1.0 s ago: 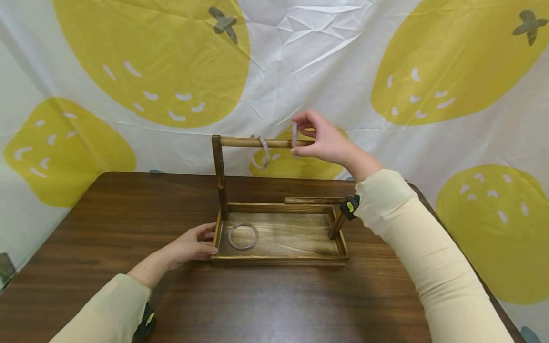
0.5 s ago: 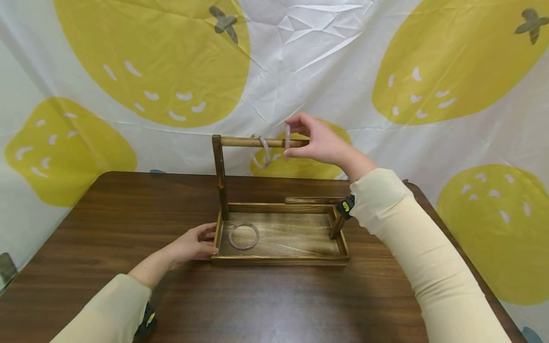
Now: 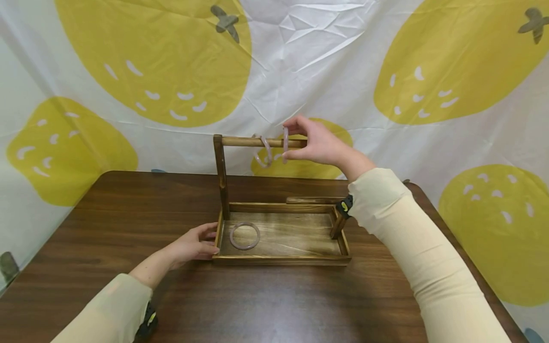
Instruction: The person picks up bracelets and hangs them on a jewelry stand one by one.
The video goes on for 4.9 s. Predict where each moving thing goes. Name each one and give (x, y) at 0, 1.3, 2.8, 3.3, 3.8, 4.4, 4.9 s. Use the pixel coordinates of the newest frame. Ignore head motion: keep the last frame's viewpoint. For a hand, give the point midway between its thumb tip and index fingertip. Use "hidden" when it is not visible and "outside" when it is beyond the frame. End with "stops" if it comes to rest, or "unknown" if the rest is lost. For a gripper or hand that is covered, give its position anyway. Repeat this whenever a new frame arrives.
right hand: (286, 143) (282, 147) (291, 171) (278, 189) (262, 211) (254, 221) (250, 228)

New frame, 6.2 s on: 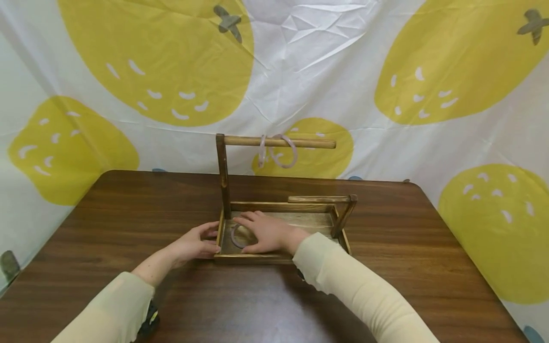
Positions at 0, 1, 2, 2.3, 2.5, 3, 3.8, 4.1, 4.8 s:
pale pink bangle bracelet: (245, 235) (245, 235) (248, 234) (247, 232) (246, 230) (246, 227) (252, 218) (256, 213) (268, 203)
right hand: (243, 230) (242, 232) (246, 227) (245, 227) (244, 228) (246, 223) (252, 216) (256, 210) (269, 201)

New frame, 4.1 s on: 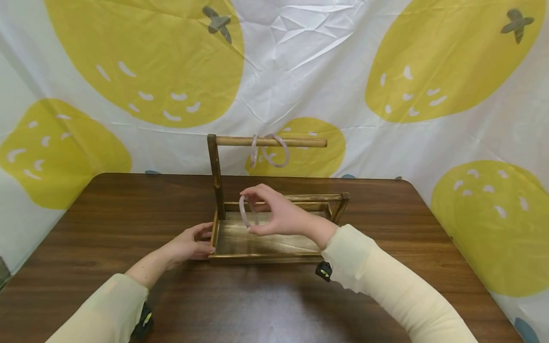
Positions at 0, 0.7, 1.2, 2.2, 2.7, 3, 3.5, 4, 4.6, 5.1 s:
pale pink bangle bracelet: (249, 212) (261, 202) (272, 196) (302, 180) (317, 173) (326, 168) (335, 159) (336, 151) (331, 146) (327, 141)
right hand: (249, 210) (262, 200) (272, 193) (301, 176) (316, 168) (325, 163) (335, 156) (335, 146) (330, 141) (325, 137)

